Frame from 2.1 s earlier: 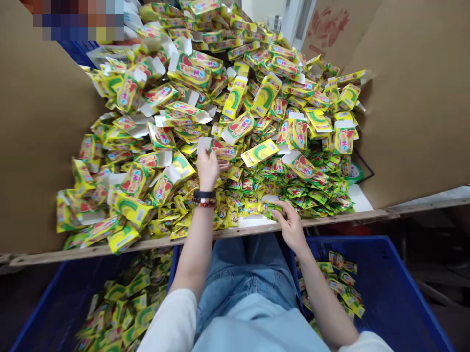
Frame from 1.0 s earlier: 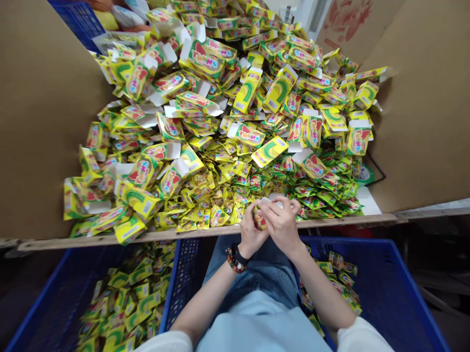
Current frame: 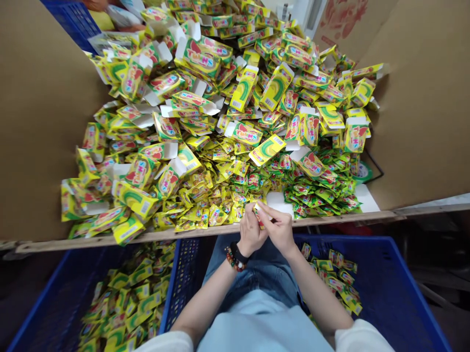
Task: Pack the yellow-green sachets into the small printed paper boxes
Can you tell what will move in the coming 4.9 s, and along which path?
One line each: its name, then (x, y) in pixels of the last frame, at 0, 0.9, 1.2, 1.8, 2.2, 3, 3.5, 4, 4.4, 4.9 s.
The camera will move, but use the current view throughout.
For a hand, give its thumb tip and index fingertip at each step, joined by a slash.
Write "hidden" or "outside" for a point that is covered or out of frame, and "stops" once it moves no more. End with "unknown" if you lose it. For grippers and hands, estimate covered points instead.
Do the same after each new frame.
yellow printed paper box: (267, 150) (267, 150) (267, 150) (267, 150) (271, 147) (254, 198) (264, 215) (260, 218) stops
bunch of yellow-green sachets: hidden hidden hidden (259, 196) (284, 209) (265, 224) (275, 208) hidden hidden hidden
left hand: (265, 220)/(258, 203) (221, 174)/(231, 171) (217, 173)/(220, 171) (264, 202)/(262, 196) (271, 162)/(264, 145) (265, 205)/(252, 186) (266, 224)/(267, 202) (267, 224)/(261, 203) stops
right hand: (259, 213)/(256, 202) (264, 197)/(257, 187) (256, 188)/(249, 185) (264, 196)/(262, 188) (290, 202)/(286, 200) (263, 215)/(259, 214) (275, 196)/(274, 200) (270, 213)/(258, 201) (266, 214)/(256, 203) (264, 215)/(254, 205)

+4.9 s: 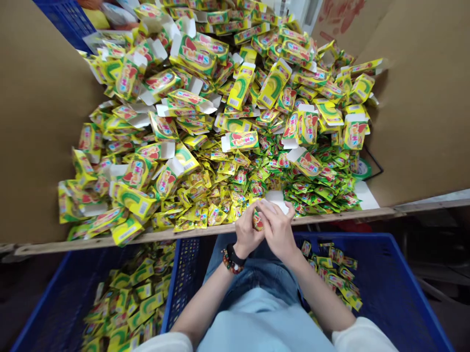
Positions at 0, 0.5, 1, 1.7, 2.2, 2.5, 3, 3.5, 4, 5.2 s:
yellow printed paper box: (241, 141) (241, 141) (241, 141) (241, 141) (241, 141) (241, 141) (246, 183) (263, 211) (262, 216) (253, 214)
bunch of yellow-green sachets: hidden hidden hidden hidden (258, 189) (272, 194) (286, 198) (274, 203) hidden hidden
left hand: (265, 220)/(258, 202) (266, 223)/(256, 204) (260, 219)/(254, 203) (222, 171)/(229, 173) (251, 190)/(258, 193) (239, 146)/(232, 142) (258, 186)/(247, 180) (269, 216)/(260, 198) (270, 217)/(261, 201) (262, 216)/(252, 200)
right hand: (263, 214)/(253, 204) (255, 221)/(247, 209) (254, 219)/(246, 207) (261, 188)/(265, 191) (260, 191)/(264, 189) (271, 195)/(273, 191) (289, 202)/(292, 195) (276, 204)/(269, 202) (275, 212)/(262, 211) (263, 216)/(256, 208)

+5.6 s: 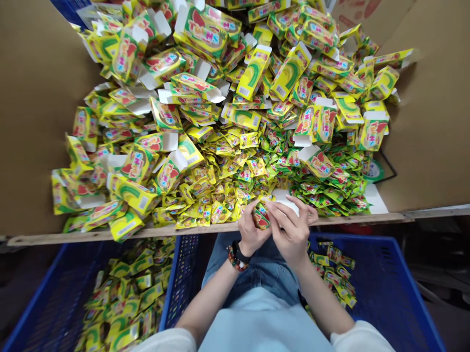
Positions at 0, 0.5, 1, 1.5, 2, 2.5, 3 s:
left hand: (271, 219)/(258, 201) (264, 215)/(257, 201) (271, 223)/(256, 210) (270, 221)/(255, 205) (266, 218)/(261, 201) (228, 183)/(229, 183) (227, 176)/(229, 176)
right hand: (273, 214)/(262, 208) (264, 218)/(254, 210) (263, 222)/(263, 196) (255, 229)/(251, 211) (256, 224)/(250, 209) (293, 227)/(289, 225) (268, 206)/(266, 202)

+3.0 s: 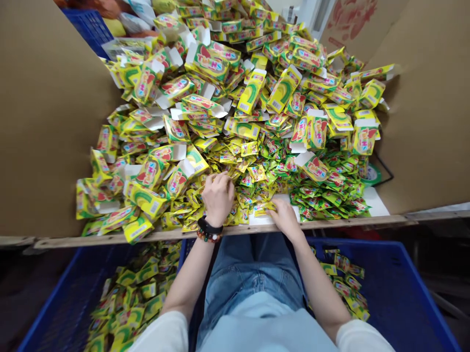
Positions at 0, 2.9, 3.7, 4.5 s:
yellow printed paper box: (316, 132) (260, 215) (262, 218) hidden
right hand: (270, 210)/(268, 206) (264, 212)/(258, 209) (260, 216)/(255, 206) (324, 244)/(323, 236)

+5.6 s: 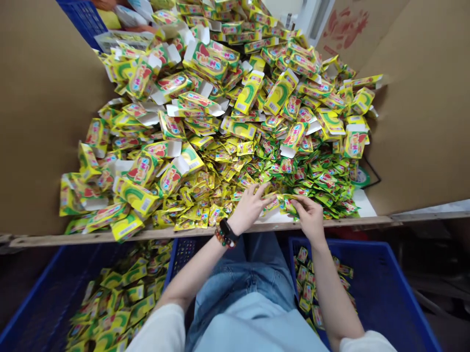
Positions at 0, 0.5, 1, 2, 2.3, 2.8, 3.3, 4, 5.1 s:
yellow printed paper box: (269, 202) (269, 206) (267, 219) (260, 225) (259, 220) (259, 220) (259, 223) (255, 221) hidden
bunch of yellow-green sachets: (290, 204) (301, 209) (287, 213) (273, 222) (269, 210) hidden hidden hidden hidden
left hand: (259, 202)/(276, 196) (266, 210)/(282, 206) (265, 231)/(271, 208) (260, 238)/(268, 213) (263, 231)/(265, 206) (268, 228)/(263, 207) (268, 228)/(260, 209) (264, 226)/(260, 207) (242, 197)/(246, 198)
right hand: (292, 200)/(290, 196) (304, 206)/(304, 199) (292, 206)/(286, 206) (269, 223)/(264, 223) (270, 212)/(269, 202) (267, 220)/(258, 210) (260, 218)/(254, 206) (260, 228)/(252, 214) (259, 202)/(255, 204)

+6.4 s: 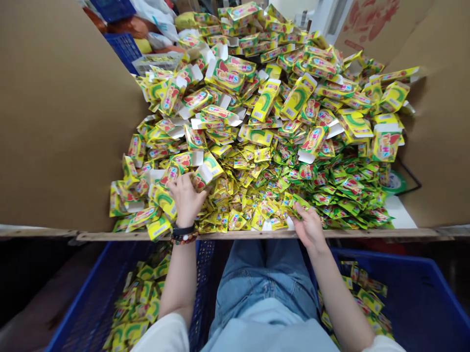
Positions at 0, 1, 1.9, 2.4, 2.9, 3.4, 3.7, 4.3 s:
yellow printed paper box: (195, 182) (276, 221) (276, 226) (277, 226) (271, 224) (272, 223) hidden hidden
left hand: (206, 188)/(195, 175) (280, 225)/(274, 209) (286, 231)/(272, 210) (282, 232)/(274, 216) (277, 226)/(271, 209) (280, 229)/(274, 211) (270, 215)/(267, 204) (266, 213)/(269, 199)
right hand: (296, 203)/(295, 201) (280, 214)/(274, 202) (282, 217)/(282, 200) (273, 220)/(268, 210) (272, 222)/(269, 210) (271, 232)/(267, 216) (314, 240)/(311, 232) (284, 194)/(286, 195)

